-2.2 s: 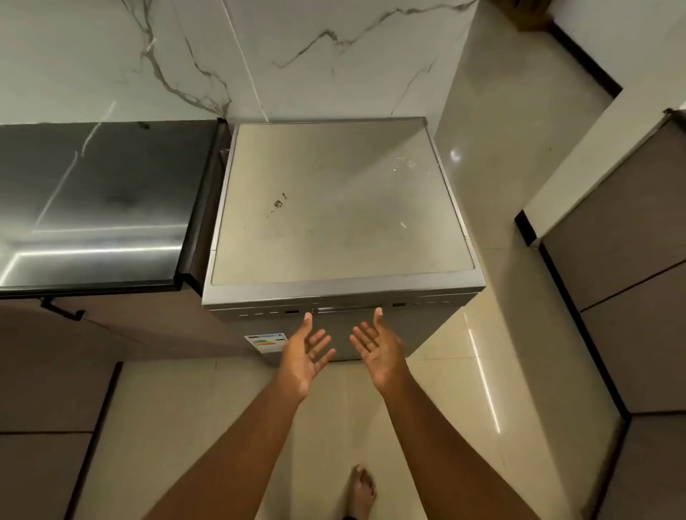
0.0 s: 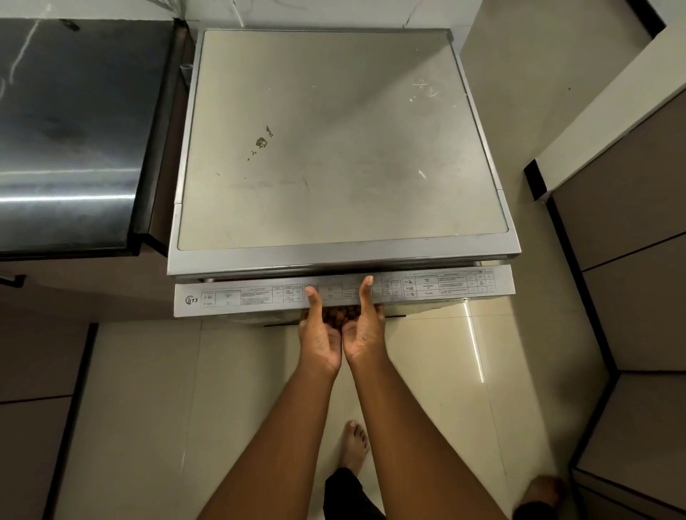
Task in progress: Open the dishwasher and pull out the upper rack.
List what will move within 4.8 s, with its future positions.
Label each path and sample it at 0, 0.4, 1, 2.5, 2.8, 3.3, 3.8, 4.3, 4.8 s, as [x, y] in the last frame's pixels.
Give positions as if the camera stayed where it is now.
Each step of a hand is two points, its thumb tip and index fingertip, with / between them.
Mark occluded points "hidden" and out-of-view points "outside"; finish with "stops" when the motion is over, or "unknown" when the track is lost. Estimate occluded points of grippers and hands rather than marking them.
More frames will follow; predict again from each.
silver dishwasher door: [343, 298] [345, 335] [345, 388] [343, 415] [342, 399] [344, 389] [341, 398] [331, 399] [331, 399]
right hand: [360, 277]/[356, 286] [364, 333]/[362, 337] [355, 397]/[361, 413] outside [353, 514]/[360, 510] [353, 505]/[358, 501] [352, 513]/[353, 518] outside outside

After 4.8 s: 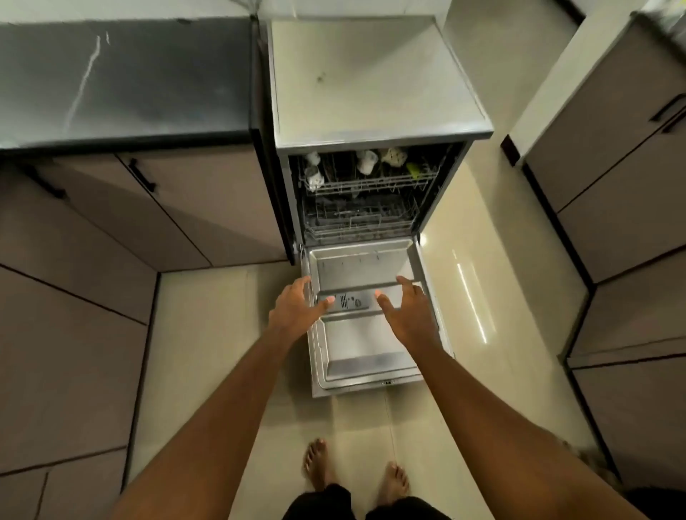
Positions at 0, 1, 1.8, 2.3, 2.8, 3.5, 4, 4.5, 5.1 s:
gray wire dish rack: [364, 172] [364, 172] [364, 172] [367, 176] [369, 180] [373, 178] [376, 186] [376, 195] [377, 197]
left hand: [335, 298]/[307, 278] [341, 192]/[328, 195] [325, 183]/[322, 192] [305, 182]/[322, 192] [328, 191]/[331, 194] [335, 205]/[338, 208] [335, 230]/[339, 234] [341, 243]/[344, 247] [343, 254]/[348, 258]
right hand: [378, 292]/[398, 278] [403, 191]/[410, 199] [372, 185]/[376, 186] [370, 189]/[371, 184] [371, 182]/[374, 186] [377, 198]/[376, 204] [379, 222]/[380, 227] [386, 235]/[385, 240] [390, 247]/[390, 248]

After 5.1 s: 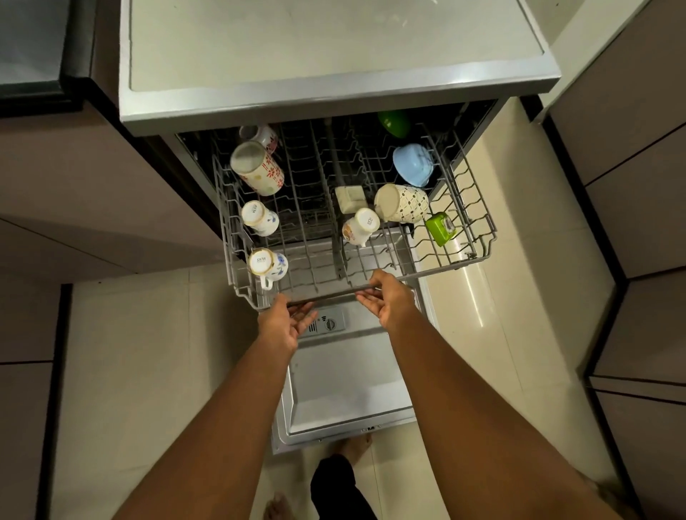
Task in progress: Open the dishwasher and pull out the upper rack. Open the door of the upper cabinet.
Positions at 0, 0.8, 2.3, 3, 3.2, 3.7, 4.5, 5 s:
gray wire dish rack: [345, 204] [346, 235] [355, 287] [355, 300] [337, 328] stops
left hand: [292, 297]/[300, 304] [299, 339]/[303, 344] [307, 403]/[313, 404] [307, 407]/[311, 421] [298, 426]/[296, 437] outside/[30, 504] unknown
right hand: [368, 284]/[368, 286] [375, 323]/[374, 322] [386, 386]/[384, 380] [381, 385]/[382, 405] [361, 397]/[371, 411] [166, 489]/[234, 433] unknown

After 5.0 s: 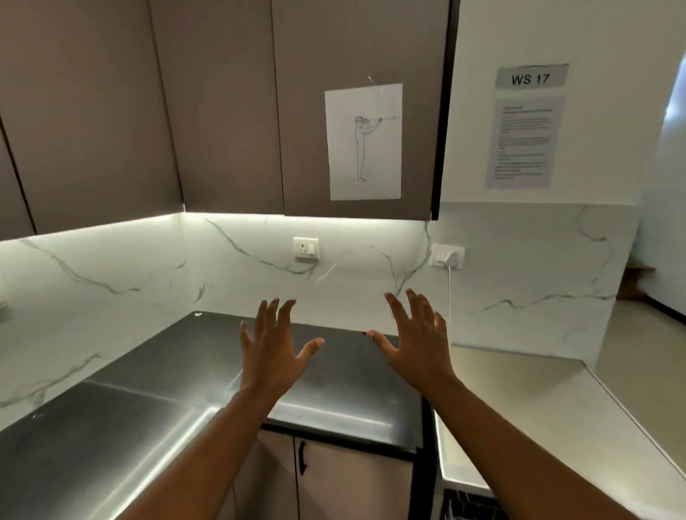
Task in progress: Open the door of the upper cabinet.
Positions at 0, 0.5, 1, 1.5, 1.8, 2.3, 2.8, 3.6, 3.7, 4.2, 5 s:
brown cabinet door with a drawing: [359, 107] [359, 107] [359, 107] [361, 120] [357, 121] [333, 129] [325, 127] [425, 101] [436, 97] [470, 100] [486, 102]
left hand: [321, 339]/[289, 300] [272, 257]/[257, 241] [289, 226]/[283, 228] [295, 213]/[298, 212] [292, 212]/[297, 212] [275, 211]/[279, 210] [280, 226]/[288, 219] [414, 255]/[402, 216] [434, 257]/[420, 214] [488, 268]/[476, 215] [513, 271]/[500, 221]
right hand: [371, 331]/[391, 293] [323, 256]/[342, 232] [327, 227]/[338, 205] [318, 222]/[321, 197] [313, 223]/[319, 197] [309, 229]/[311, 201] [283, 211]/[302, 193] [409, 229]/[420, 208] [429, 232]/[439, 210] [492, 234]/[492, 216] [519, 237]/[519, 222]

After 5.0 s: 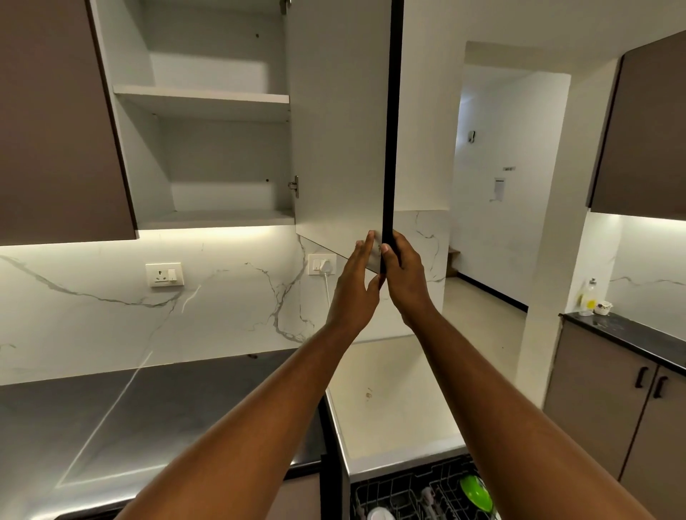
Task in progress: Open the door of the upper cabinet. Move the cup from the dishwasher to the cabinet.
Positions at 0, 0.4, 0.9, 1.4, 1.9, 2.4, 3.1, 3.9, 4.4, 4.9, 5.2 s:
brown cabinet door with a drawing: [343, 127] [357, 157] stops
left hand: [384, 275]/[369, 233] [376, 274]/[361, 245] [361, 372]/[342, 339] outside/[346, 507] outside outside outside outside outside outside outside
right hand: [385, 246]/[383, 233] [398, 245]/[402, 232] [399, 352]/[416, 327] outside/[432, 501] outside outside outside outside outside outside outside

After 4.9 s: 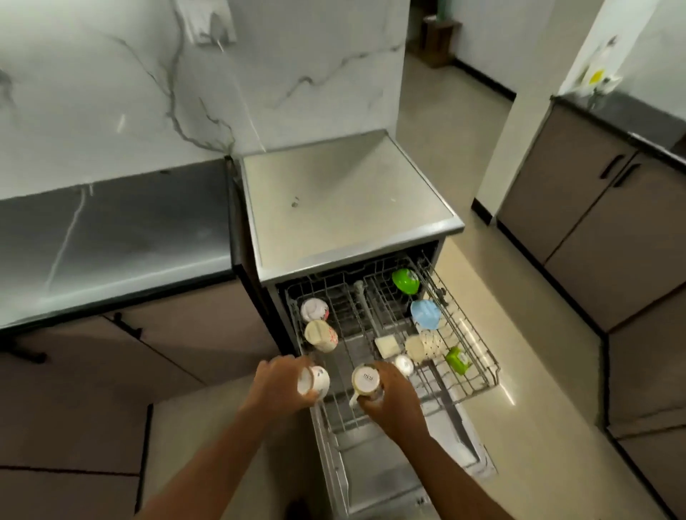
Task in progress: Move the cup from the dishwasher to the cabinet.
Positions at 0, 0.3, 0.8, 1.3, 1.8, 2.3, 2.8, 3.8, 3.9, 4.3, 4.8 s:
small white cup with blue flowers: [314, 382] [240, 361] outside outside outside outside outside outside outside outside hidden
white floral cup with gold trim: [367, 384] [298, 348] [42, 218] outside outside outside outside outside outside outside outside
left hand: [321, 395]/[314, 368] [239, 375]/[227, 351] outside outside outside outside outside outside outside outside outside
right hand: [357, 403]/[365, 376] [289, 370]/[297, 332] [29, 241]/[51, 195] outside outside outside outside outside outside outside outside

